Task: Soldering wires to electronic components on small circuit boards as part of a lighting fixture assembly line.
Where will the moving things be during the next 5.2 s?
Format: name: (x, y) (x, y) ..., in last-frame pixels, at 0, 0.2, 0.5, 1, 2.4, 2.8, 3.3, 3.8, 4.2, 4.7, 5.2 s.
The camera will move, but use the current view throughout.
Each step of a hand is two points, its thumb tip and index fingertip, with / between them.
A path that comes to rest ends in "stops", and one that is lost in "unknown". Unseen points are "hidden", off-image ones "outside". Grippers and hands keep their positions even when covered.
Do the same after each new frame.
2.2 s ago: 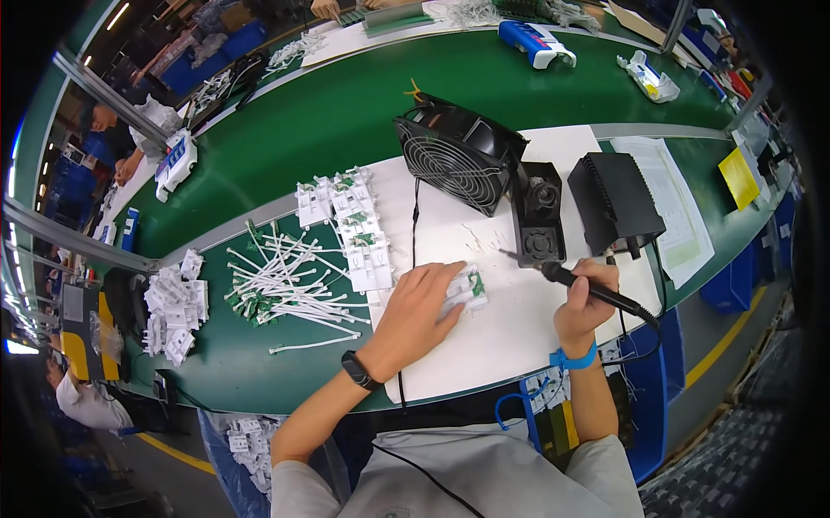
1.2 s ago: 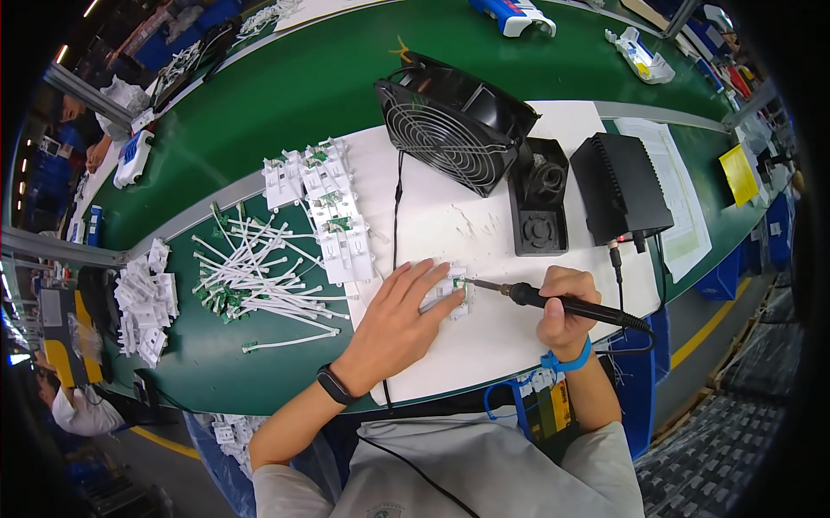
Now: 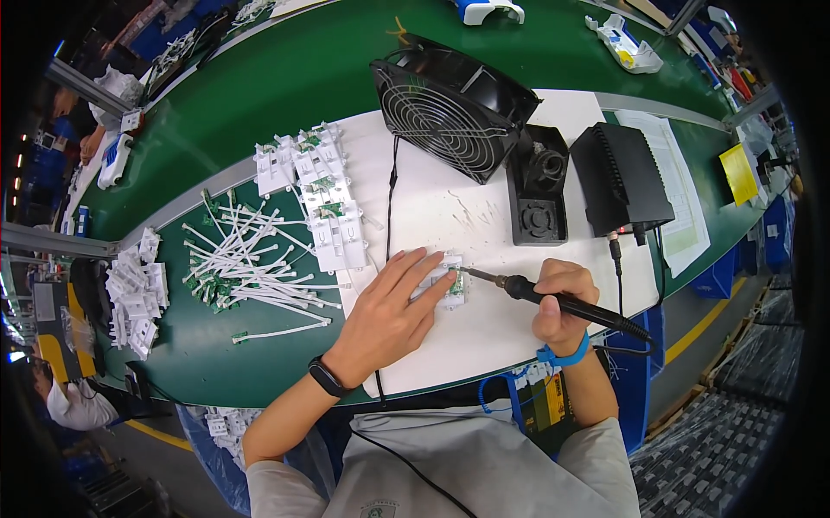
black soldering iron: (538, 293) (537, 294) (538, 293) (540, 293) hidden (538, 305) (557, 287) (561, 276) (544, 288) (533, 289) (526, 299)
white plastic housing with green circuit board: (437, 281) (437, 281) (437, 281) (436, 280) (428, 274) (428, 275) (441, 274) (438, 274) (449, 281) stops
left hand: (422, 303)/(452, 274) (421, 303)/(452, 274) (422, 303)/(452, 274) (417, 304)/(450, 275) (404, 294)/(445, 270) (405, 295)/(446, 270) (423, 299)/(452, 266) (435, 315)/(440, 271) (454, 324)/(451, 290) (464, 324)/(459, 293) (465, 324)/(459, 293)

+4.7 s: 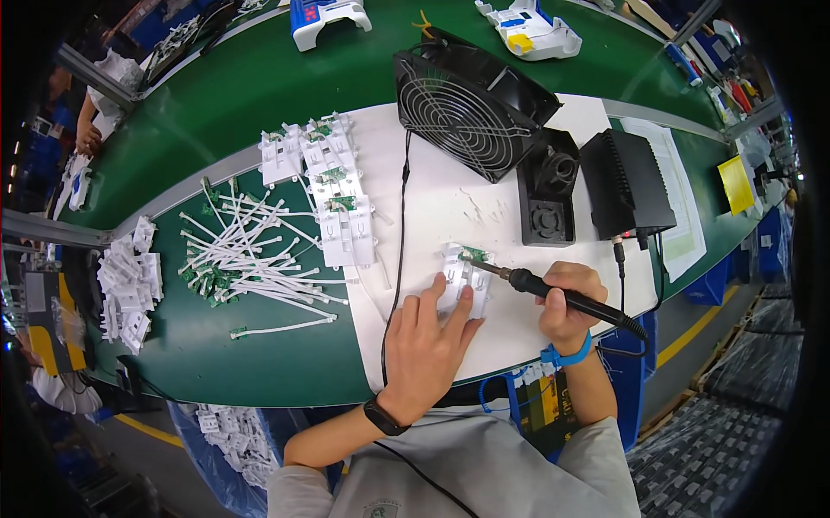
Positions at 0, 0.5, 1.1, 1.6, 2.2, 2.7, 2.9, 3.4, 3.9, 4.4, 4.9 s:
black soldering iron: (543, 289) (537, 298) (538, 297) (537, 295) (562, 293) (560, 293) (559, 293) (559, 292) (642, 244) (584, 180) (577, 174)
white plastic housing with green circuit board: (463, 281) (463, 280) (464, 278) (463, 279) (463, 278) (462, 278) (462, 278) (463, 277) (462, 280) (461, 279) (400, 275)
right hand: (544, 290)/(550, 276) (535, 300)/(546, 282) (534, 298)/(546, 282) (535, 297)/(546, 280) (572, 295)/(571, 282) (566, 292)/(567, 282) (566, 292)/(567, 282) (568, 290)/(568, 278) (663, 249)/(655, 243) (569, 173)/(570, 164) (573, 225)/(583, 205)

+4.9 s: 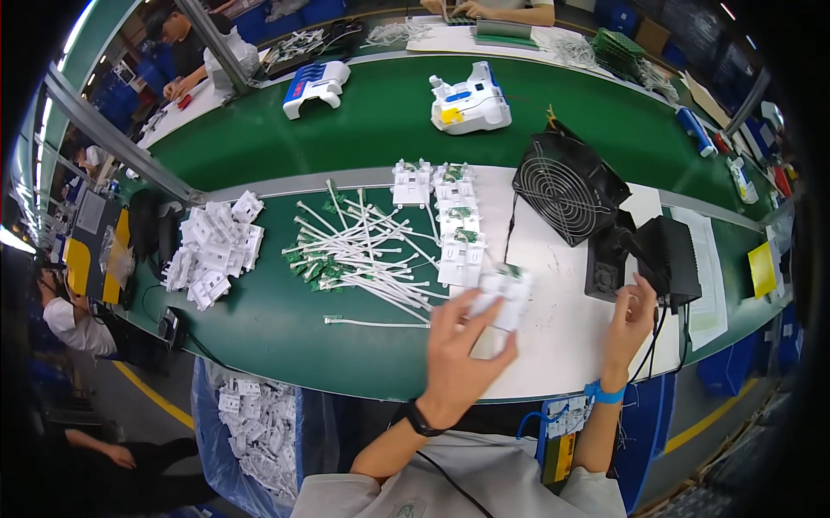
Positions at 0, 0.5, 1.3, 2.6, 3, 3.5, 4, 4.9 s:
white plastic housing with green circuit board: (502, 297) (462, 292) (467, 299) stops
white plastic housing: hidden hidden (212, 281) (323, 301) (338, 311) (363, 342) (439, 277) (545, 305)
white wire with small green circuit board: (376, 324) (376, 324) (376, 324) (379, 325) (404, 347) (418, 370) (467, 286) hidden
left hand: (506, 335)/(501, 301) (472, 329)/(463, 295) (238, 295)/(199, 276) (308, 305)/(313, 293) (324, 317)/(330, 305) (375, 337)/(369, 312) (458, 266)/(440, 271) (558, 307)/(548, 285)
right hand: (624, 288)/(633, 273) (635, 295)/(633, 286) (365, 364)/(359, 339) (365, 302)/(368, 300) (373, 305)/(374, 300) (383, 327)/(382, 322) (484, 320)/(479, 300) (625, 249)/(631, 240)

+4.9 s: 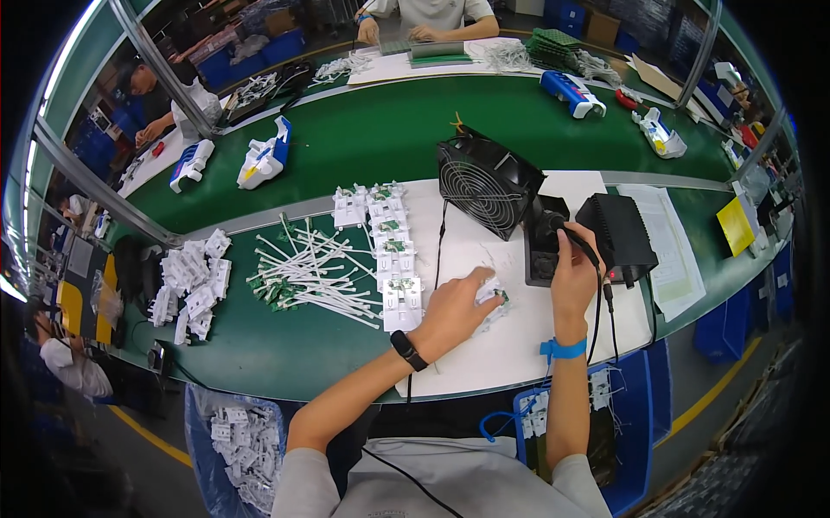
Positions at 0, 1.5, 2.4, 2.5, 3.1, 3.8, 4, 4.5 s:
black soldering iron: (572, 236) (575, 303) (551, 315) stops
left hand: (499, 299)/(488, 280) (470, 324)/(475, 282) (456, 332)/(480, 311) stops
right hand: (558, 231)/(563, 221) (572, 299)/(586, 301) (549, 308)/(563, 309) stops

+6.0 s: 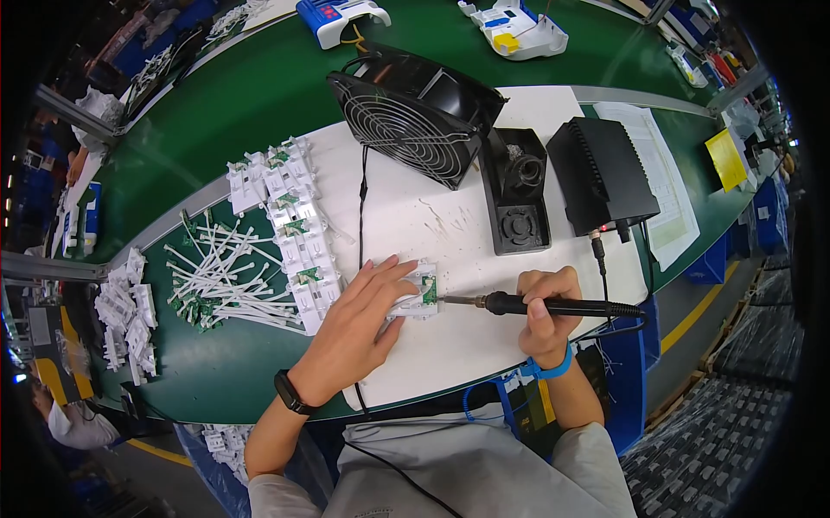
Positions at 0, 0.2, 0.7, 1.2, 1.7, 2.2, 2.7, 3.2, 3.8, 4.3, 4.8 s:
black soldering iron: (521, 306) (523, 305) (522, 304) (547, 285) (530, 294) (517, 286) (503, 304) (502, 302) (506, 297) (536, 292) (532, 296)
white plastic housing: hidden hidden (411, 289) (421, 276) (428, 276) (435, 275) stops
right hand: (528, 301)/(532, 294) (531, 300)/(538, 293) (530, 298)/(533, 291) (565, 277)/(564, 279) (531, 282)/(547, 276) (522, 275)/(534, 278) (495, 294)/(517, 293) (494, 295)/(516, 291) (507, 293)/(524, 284) (556, 282)/(562, 282) (549, 287)/(557, 288)

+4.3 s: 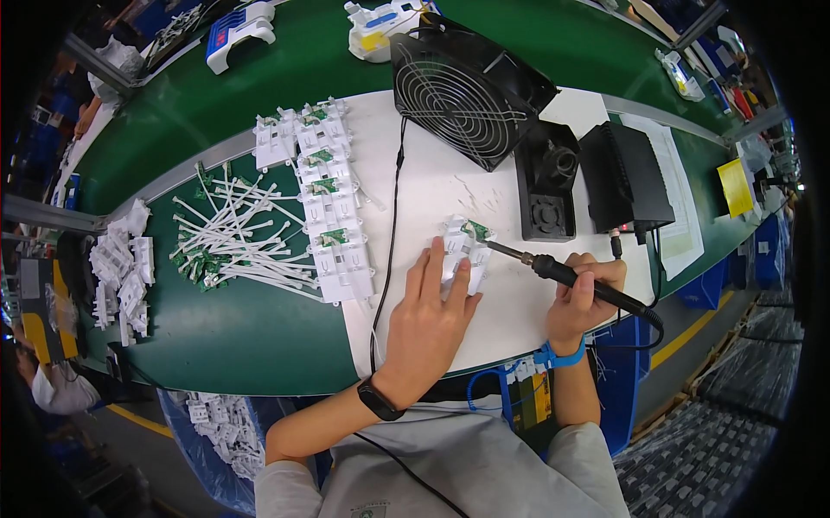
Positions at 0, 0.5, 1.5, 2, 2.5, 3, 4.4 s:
black soldering iron: (568, 276) (564, 280) (561, 279) (640, 235) (583, 184) (581, 174) (581, 174)
white plastic housing: (463, 255) (464, 255) (464, 255) (466, 257) (465, 258) (386, 260) (353, 262)
white plastic housing with green circuit board: (331, 207) (331, 207) (331, 207) (331, 207) (331, 207) (331, 207) (353, 188)
white plastic housing with green circuit board: (324, 168) (324, 168) (324, 168) (324, 168) (324, 168) (324, 168) (341, 147)
left hand: (471, 298)/(464, 264) (470, 300)/(464, 266) (471, 299)/(465, 265) (469, 301)/(464, 268) (470, 301)/(464, 268) (409, 311)/(370, 264) (346, 314)/(325, 266)
right hand: (583, 271)/(585, 273) (576, 274)/(581, 278) (573, 271)/(579, 277) (645, 224)/(644, 235) (568, 176)/(575, 172) (542, 237)/(551, 213) (357, 188)/(388, 163)

